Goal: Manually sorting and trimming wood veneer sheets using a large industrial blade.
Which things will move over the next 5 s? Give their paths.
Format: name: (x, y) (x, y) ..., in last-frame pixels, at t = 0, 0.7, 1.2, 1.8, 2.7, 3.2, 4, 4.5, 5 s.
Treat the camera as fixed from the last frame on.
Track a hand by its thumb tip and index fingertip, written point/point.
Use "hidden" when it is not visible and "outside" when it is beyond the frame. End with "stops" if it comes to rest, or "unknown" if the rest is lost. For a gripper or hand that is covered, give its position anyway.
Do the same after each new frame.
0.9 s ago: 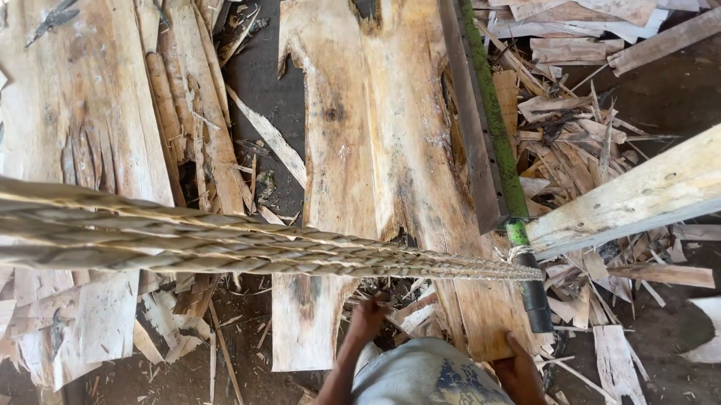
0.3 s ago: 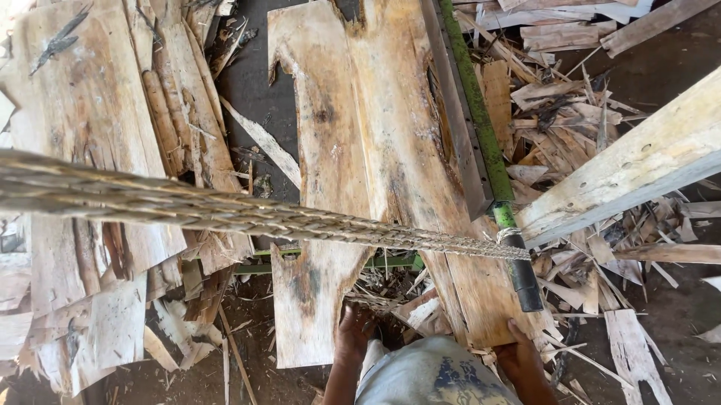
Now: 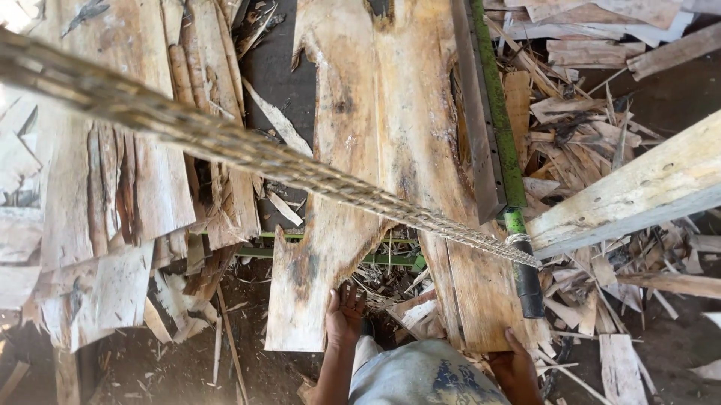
forked wood veneer sheet: (383, 158) (377, 162) (378, 155) (377, 158) (386, 162) (385, 161) (394, 166) (417, 182) (425, 180)
green lever blade with black handle: (496, 129) (496, 129) (496, 129) (496, 129) (496, 129) (496, 129) (496, 129) (496, 129) (520, 143)
left hand: (331, 291)/(339, 281) (320, 291)/(335, 283) (340, 286)/(339, 277) (321, 238)/(301, 222) (312, 213)/(314, 214) (322, 214)/(315, 212) (344, 220)/(342, 218) (375, 239)/(371, 234) (407, 234)/(396, 230)
right hand: (506, 336)/(502, 329) (498, 321)/(486, 319) (502, 322)/(493, 321) (505, 322)/(499, 320) (509, 323)/(502, 322) (509, 327)/(503, 325) (531, 375)/(525, 373) (525, 390)/(525, 403) (518, 293)/(519, 269)

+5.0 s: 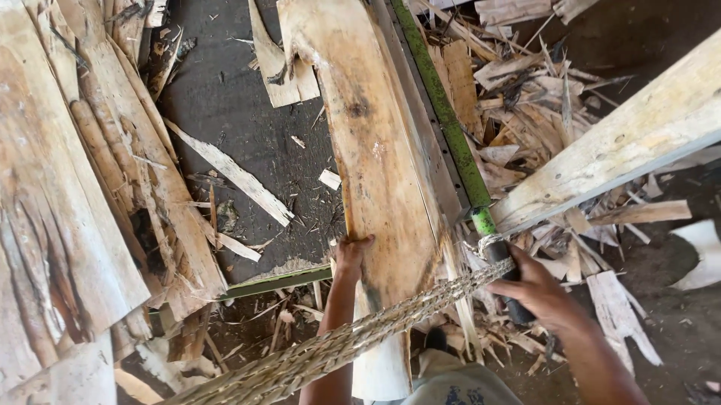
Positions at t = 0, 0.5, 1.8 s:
forked wood veneer sheet: (377, 174) (377, 154) (340, 181)
green lever blade with black handle: (446, 135) (439, 120) (430, 128)
left hand: (373, 236)/(362, 234) (378, 217)/(366, 215) (370, 281)/(360, 253)
right hand: (493, 278)/(490, 249) (496, 265)/(499, 227) (471, 274)/(482, 256)

